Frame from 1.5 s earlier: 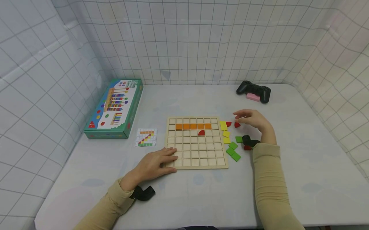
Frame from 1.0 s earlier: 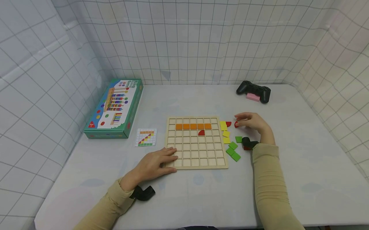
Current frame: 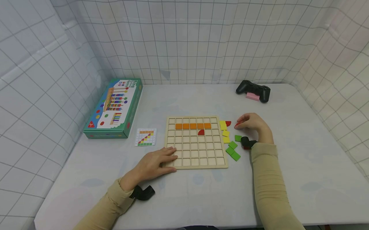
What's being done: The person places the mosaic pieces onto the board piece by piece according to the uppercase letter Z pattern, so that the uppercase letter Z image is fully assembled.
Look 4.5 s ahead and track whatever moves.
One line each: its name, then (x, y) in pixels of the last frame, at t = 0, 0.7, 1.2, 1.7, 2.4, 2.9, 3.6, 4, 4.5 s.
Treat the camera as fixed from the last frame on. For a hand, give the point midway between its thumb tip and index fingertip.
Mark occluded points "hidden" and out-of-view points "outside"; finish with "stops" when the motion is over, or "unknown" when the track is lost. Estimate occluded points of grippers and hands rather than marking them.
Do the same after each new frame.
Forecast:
red quarter-circle tile: (237, 124) (218, 127) (197, 135) (194, 140) stops
right hand: (231, 125) (215, 126) (193, 133) (188, 137) (195, 129) (213, 116) (222, 116) (222, 117) (222, 121)

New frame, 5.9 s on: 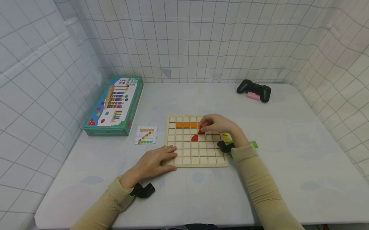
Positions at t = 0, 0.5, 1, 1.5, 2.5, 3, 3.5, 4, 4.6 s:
red quarter-circle tile: (201, 128) (187, 143) stops
red quarter-circle tile: (247, 146) (247, 146) (247, 146) (247, 146) (247, 146) (247, 146) (247, 146) (246, 144) (234, 140)
right hand: (195, 129) (182, 142) (181, 143) (192, 131) (235, 135) (239, 139) (240, 143) (239, 143) (230, 141)

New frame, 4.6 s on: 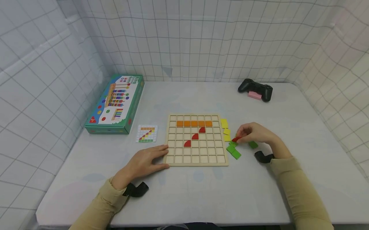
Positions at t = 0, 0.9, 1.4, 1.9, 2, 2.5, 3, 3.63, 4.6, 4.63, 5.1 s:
red quarter-circle tile: (235, 139) (181, 150) stops
right hand: (231, 140) (176, 146) (174, 150) (193, 135) (200, 131) (230, 126) (237, 128) (235, 132) stops

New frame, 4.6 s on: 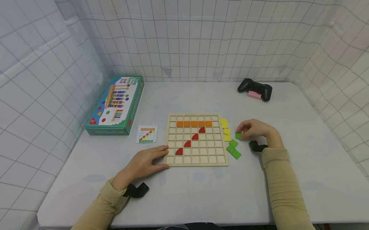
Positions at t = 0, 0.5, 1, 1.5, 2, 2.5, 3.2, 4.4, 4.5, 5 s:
green square tile: (239, 135) (237, 133) (220, 129) (211, 129) stops
right hand: (233, 136) (232, 133) (215, 124) (205, 125) (205, 126) (219, 121) (227, 138) (229, 145) (231, 146) (231, 147)

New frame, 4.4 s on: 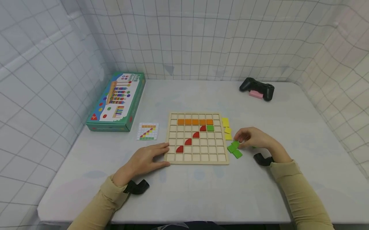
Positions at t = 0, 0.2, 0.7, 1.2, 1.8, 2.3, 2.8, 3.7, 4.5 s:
green square tile: (235, 144) (237, 146) (238, 146) (238, 146) (238, 146) (238, 146) (227, 139) (180, 156) (179, 157)
right hand: (230, 144) (232, 145) (232, 146) (232, 147) (233, 147) (232, 147) (220, 140) (175, 154) (188, 136)

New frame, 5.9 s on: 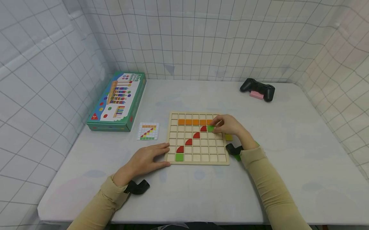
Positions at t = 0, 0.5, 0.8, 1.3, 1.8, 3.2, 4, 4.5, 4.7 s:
green square tile: (211, 128) (211, 128) (211, 129) (208, 129) (193, 148) (188, 158) stops
right hand: (206, 128) (205, 128) (205, 128) (203, 128) (189, 146) (221, 139) (226, 145) (225, 148) (225, 149)

